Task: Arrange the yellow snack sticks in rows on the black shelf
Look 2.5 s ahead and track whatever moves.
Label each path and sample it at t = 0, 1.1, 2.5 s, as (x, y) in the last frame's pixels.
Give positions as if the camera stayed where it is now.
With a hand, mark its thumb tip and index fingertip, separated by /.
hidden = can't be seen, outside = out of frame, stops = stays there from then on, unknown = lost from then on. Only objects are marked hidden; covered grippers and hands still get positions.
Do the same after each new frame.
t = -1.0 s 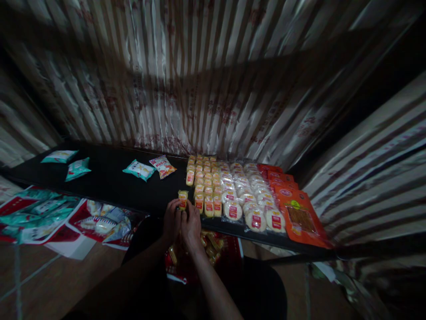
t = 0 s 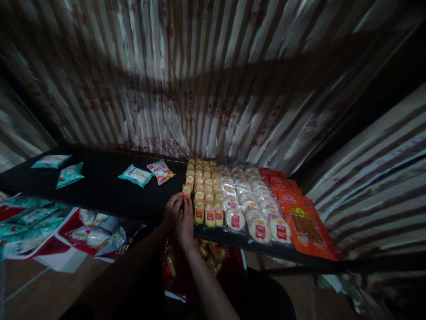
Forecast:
left hand: (180, 200)/(185, 196) (182, 197)/(188, 193) (176, 213)/(183, 211)
right hand: (182, 211)/(184, 199) (184, 207)/(187, 194) (180, 219)/(176, 210)

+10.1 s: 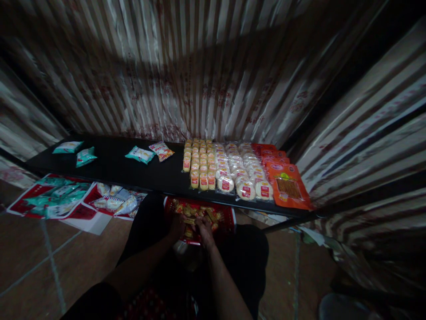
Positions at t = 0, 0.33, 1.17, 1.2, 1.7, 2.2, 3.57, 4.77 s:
yellow snack stick with red label: (189, 221) (189, 221) (191, 216) (191, 216) (190, 213) (193, 214) (194, 215) (191, 209)
left hand: (183, 222)/(188, 223) (181, 224)/(186, 221) (187, 222)/(190, 220) (187, 222)/(190, 220) (188, 222)/(189, 220) (189, 222)/(190, 217) (189, 224)/(193, 217) (182, 219)/(187, 211)

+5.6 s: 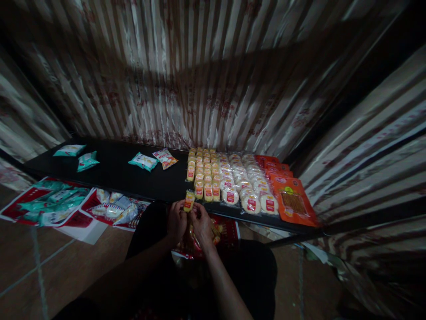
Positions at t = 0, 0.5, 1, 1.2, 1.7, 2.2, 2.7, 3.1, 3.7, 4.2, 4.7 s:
yellow snack stick with red label: (189, 201) (188, 192) (188, 186) (188, 184) (188, 179) (189, 178) stops
left hand: (181, 213)/(186, 202) (182, 202)/(185, 193) (183, 197)/(186, 189) (183, 194)/(186, 187) (183, 187)/(186, 183) (184, 187)/(189, 183) (184, 187)/(191, 184) (194, 195)/(199, 183) (192, 193)/(198, 181) (194, 191)/(198, 180) (190, 189)/(194, 185)
right hand: (193, 211)/(192, 204) (192, 201)/(191, 194) (191, 197)/(190, 190) (190, 195)/(189, 189) (189, 189)/(189, 185) (189, 187)/(191, 184) (189, 187)/(191, 183) stops

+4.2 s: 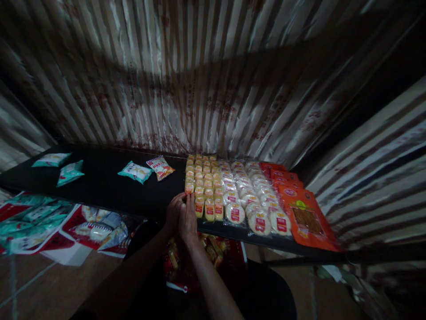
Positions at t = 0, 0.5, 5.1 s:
right hand: (183, 204)/(188, 194) (184, 205)/(185, 195) (201, 258)/(199, 251)

